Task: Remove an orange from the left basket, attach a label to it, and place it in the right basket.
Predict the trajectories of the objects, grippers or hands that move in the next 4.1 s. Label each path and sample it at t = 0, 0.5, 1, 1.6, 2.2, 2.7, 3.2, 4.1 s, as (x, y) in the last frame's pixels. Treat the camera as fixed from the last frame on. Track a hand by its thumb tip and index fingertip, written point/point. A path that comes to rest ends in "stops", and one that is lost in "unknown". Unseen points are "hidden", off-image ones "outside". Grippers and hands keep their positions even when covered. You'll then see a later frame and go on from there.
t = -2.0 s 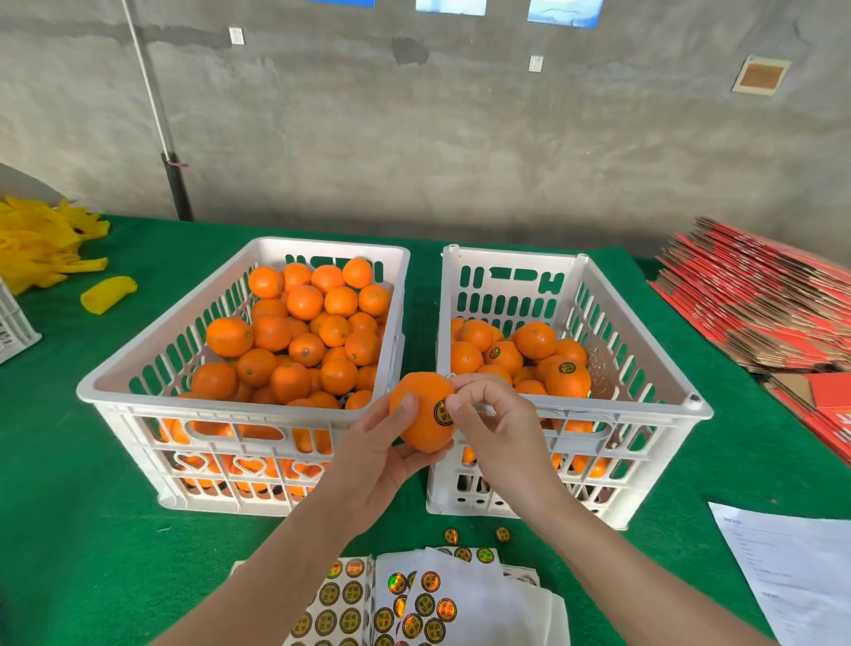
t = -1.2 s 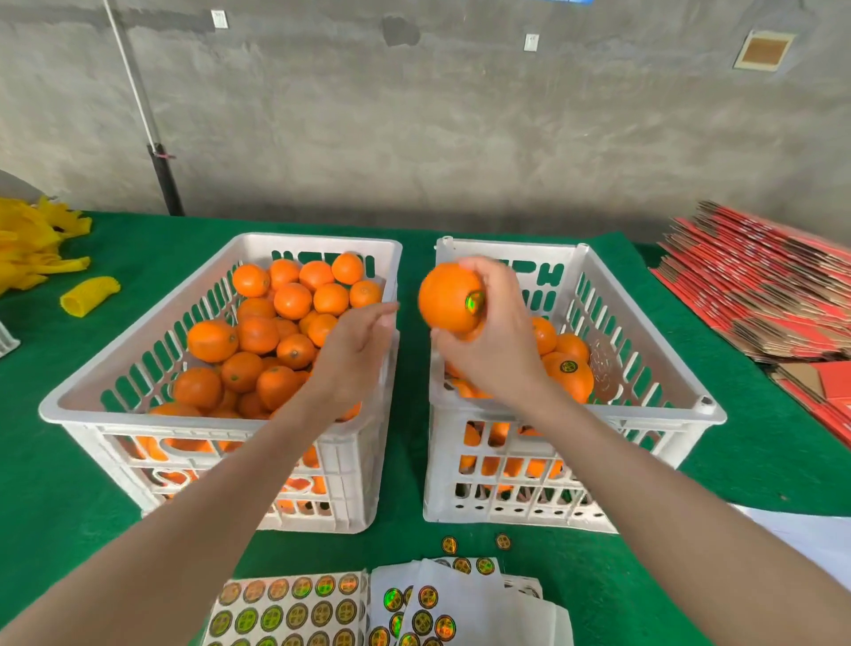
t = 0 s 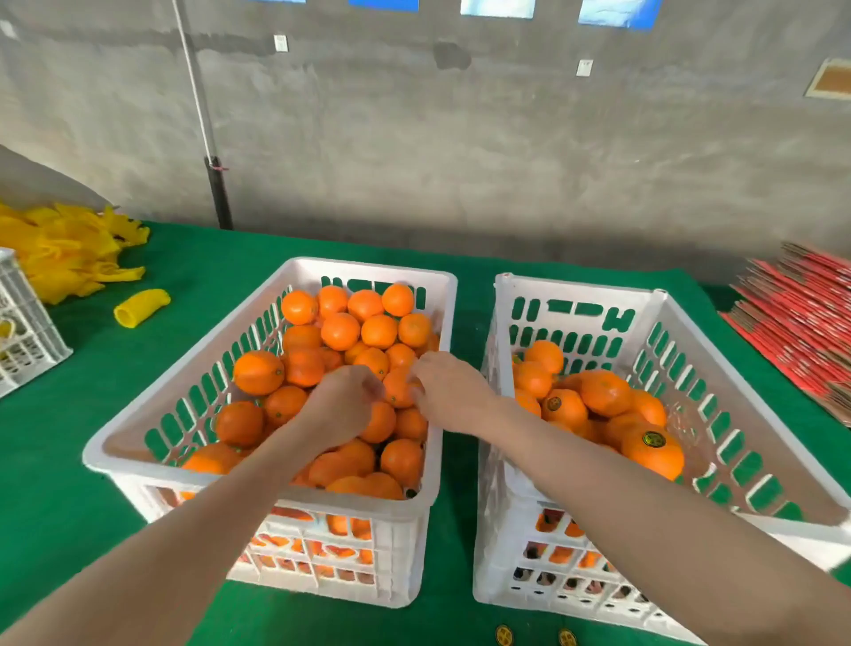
orange: hidden (334, 386) (404, 405) (439, 636) (451, 615) (453, 639) (484, 603) (495, 562)
round holographic sticker: hidden hidden hidden outside outside outside (535, 597) (563, 508)
left hand: (359, 402)/(378, 397) (323, 430)/(337, 382) (440, 443)/(412, 375) outside/(445, 614) (476, 618)/(472, 604) (484, 645)/(464, 613) outside/(504, 545) (519, 589)/(479, 514)
right hand: (413, 382)/(411, 378) (412, 381)/(399, 379) (442, 536)/(454, 555) (515, 640)/(505, 632) outside/(478, 629) outside (536, 584)/(532, 599) (544, 575)/(563, 514)

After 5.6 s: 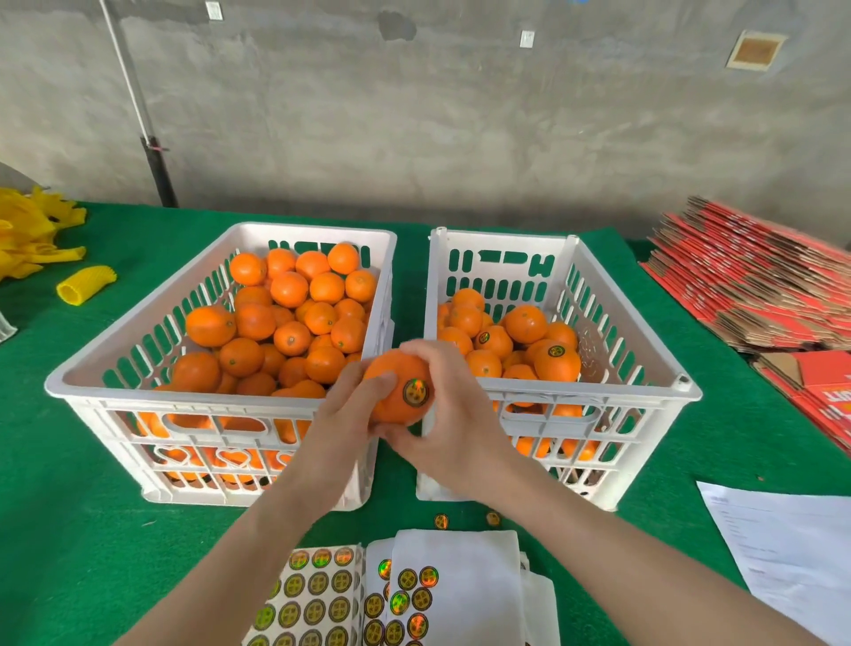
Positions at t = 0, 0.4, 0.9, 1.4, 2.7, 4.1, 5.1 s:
orange: (396, 388) (496, 332) (504, 337) (512, 342) stops
left hand: (388, 367)/(397, 359) (351, 357)/(360, 355) (353, 365)/(357, 367) (244, 328)/(245, 300) (288, 307)/(284, 260) (284, 281)/(296, 276) unknown
right hand: (372, 426)/(391, 350) (490, 343)/(495, 334) (453, 293)/(454, 258) (319, 316)/(319, 295) (322, 287)/(325, 253) (314, 287)/(306, 247) (308, 340)/(290, 309)

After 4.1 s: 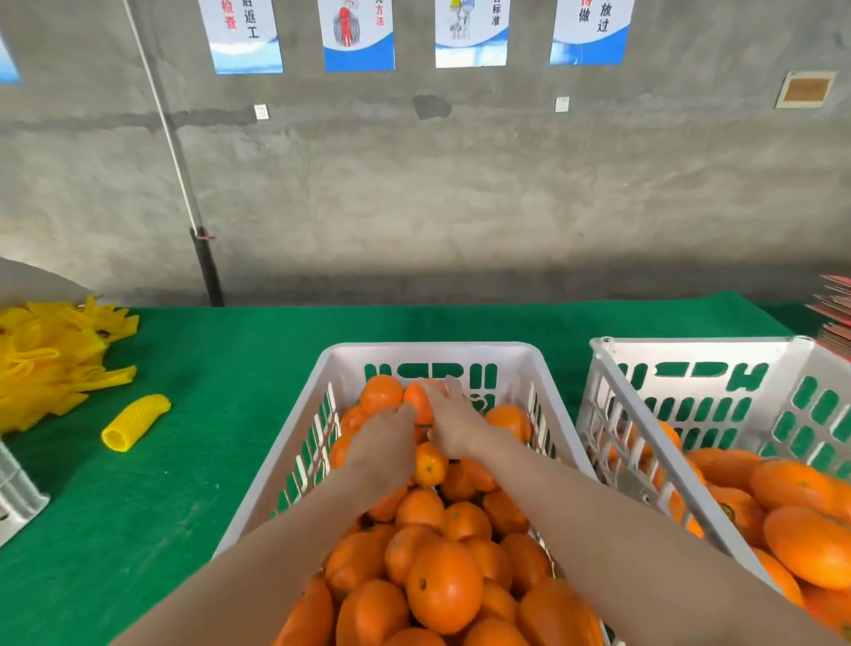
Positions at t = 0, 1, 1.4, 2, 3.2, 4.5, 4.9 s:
orange: hidden (538, 618) outside hidden outside hidden hidden
right hand: (437, 434)/(418, 376) (524, 616)/(463, 531) (622, 612)/(548, 623) outside outside outside outside

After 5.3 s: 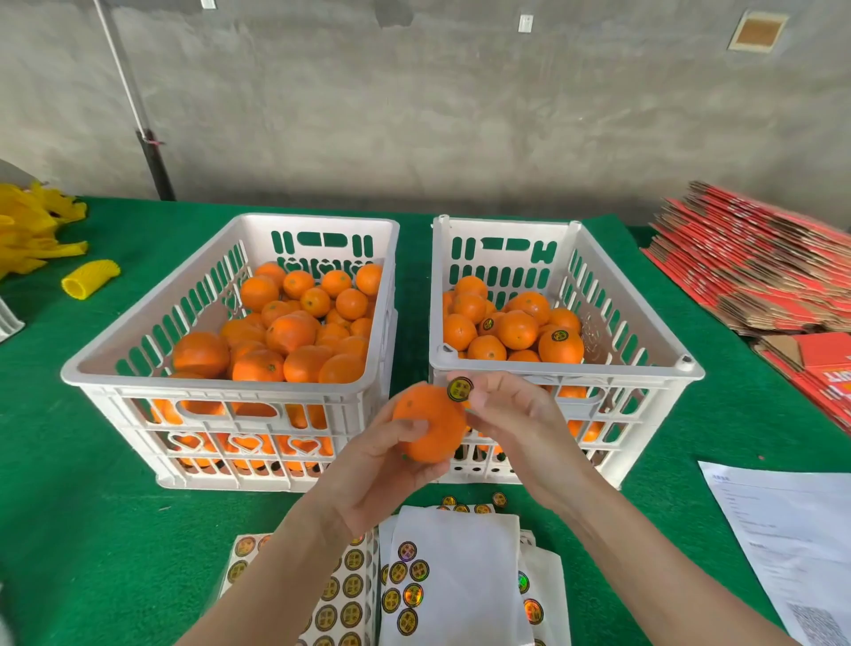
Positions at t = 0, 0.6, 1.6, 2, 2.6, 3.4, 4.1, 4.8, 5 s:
orange: (428, 422) (428, 423) (475, 298) (486, 353) stops
orange: hidden hidden hidden hidden (331, 320) (392, 491) (403, 481) (399, 500) (406, 506)
partly used white sticker sheet: (449, 581) (449, 581) (449, 581) (449, 581) (449, 581) (452, 585) (463, 567) (466, 568) (471, 559)
round holographic sticker: (460, 389) (447, 428) hidden hidden hidden hidden hidden hidden hidden
round holographic sticker: (407, 550) (407, 550) (407, 550) (407, 550) (407, 550) (408, 544) (430, 518) (446, 500) (452, 476)
left hand: (441, 437)/(443, 393) (435, 449)/(443, 379) (442, 316)/(453, 303) (372, 301)/(383, 295) (353, 327)/(334, 292) (404, 486)/(399, 480) (407, 461)/(420, 476) (411, 483)/(414, 487) (434, 515)/(413, 479)
right hand: (455, 399)/(449, 385) (441, 413)/(448, 424) (475, 334)/(479, 288) (475, 353)/(467, 335) (412, 287)/(406, 288) (425, 487)/(423, 490) (419, 511)/(422, 498) (452, 496)/(444, 505) (458, 474)/(452, 479)

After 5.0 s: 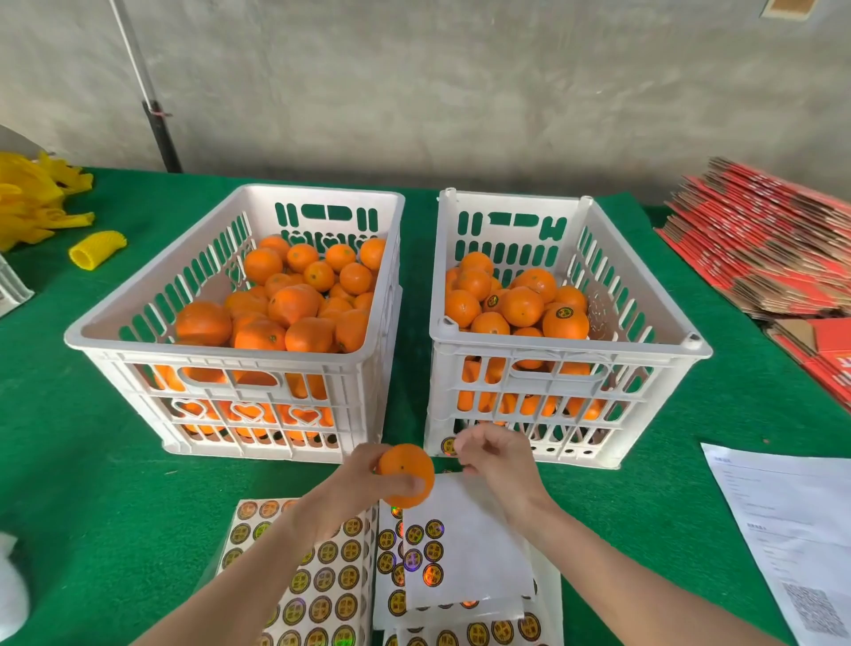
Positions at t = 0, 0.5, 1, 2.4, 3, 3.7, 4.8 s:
orange: (404, 476) (420, 403) (433, 398) (506, 260) stops
orange: (294, 305) (294, 305) (294, 305) (294, 305) (295, 302) (334, 309) (404, 465)
round holographic sticker: (449, 446) (463, 394) (447, 401) hidden (499, 253) stops
left hand: (430, 484)/(411, 449) (426, 395)/(435, 378) (421, 366)/(456, 381) (382, 297)/(381, 312) (298, 309)/(288, 285) (387, 364)/(349, 260) (408, 454)/(418, 458)
right hand: (456, 446)/(450, 449) (464, 387)/(455, 391) (446, 389)/(447, 392) (502, 268)/(523, 244) (351, 299)/(360, 301) (422, 469)/(430, 453) (434, 505)/(425, 491)

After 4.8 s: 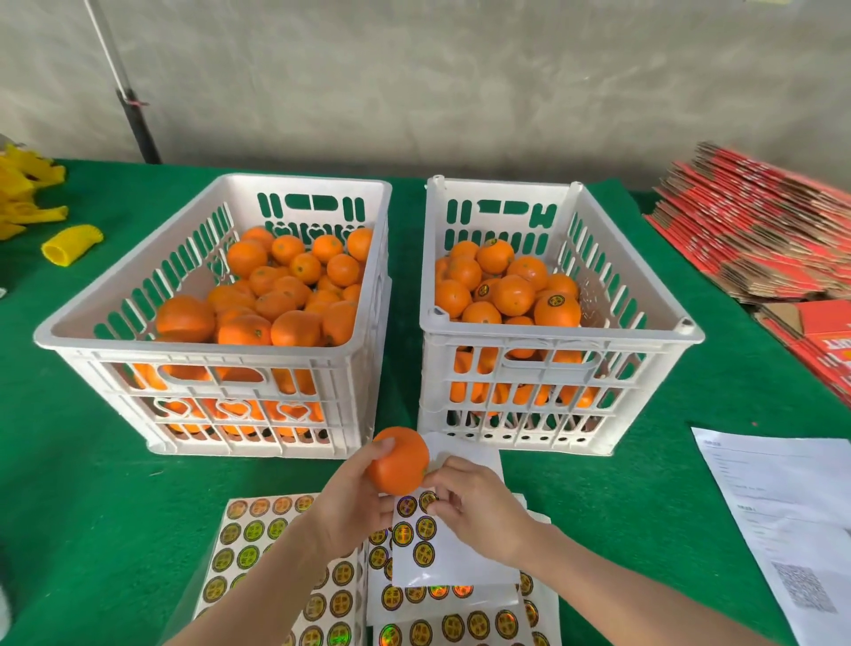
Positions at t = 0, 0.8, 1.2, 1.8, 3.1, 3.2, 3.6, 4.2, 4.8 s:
orange: (396, 459) (393, 418) (407, 412) (407, 403) (531, 268) stops
orange: (342, 322) (342, 322) (342, 322) (342, 322) (334, 327) (334, 327) (316, 244) (399, 462) (397, 459)
partly used white sticker sheet: (452, 517) (456, 520) (456, 520) (456, 520) (456, 520) (456, 520) (456, 527) (471, 510) (464, 524)
round holographic sticker: (429, 501) (451, 410) (427, 408) (426, 419) hidden hidden hidden hidden hidden
left hand: (400, 448)/(410, 451) (393, 394)/(399, 388) (403, 404)/(417, 387) (397, 416)/(412, 366) unknown
right hand: (428, 498)/(418, 484) (453, 414)/(451, 412) (426, 407)/(425, 407) (412, 414)/(438, 366) (430, 243)/(415, 225) (411, 273)/(399, 264) (410, 476)/(426, 447) (423, 446)/(420, 415) (426, 483)/(424, 474)

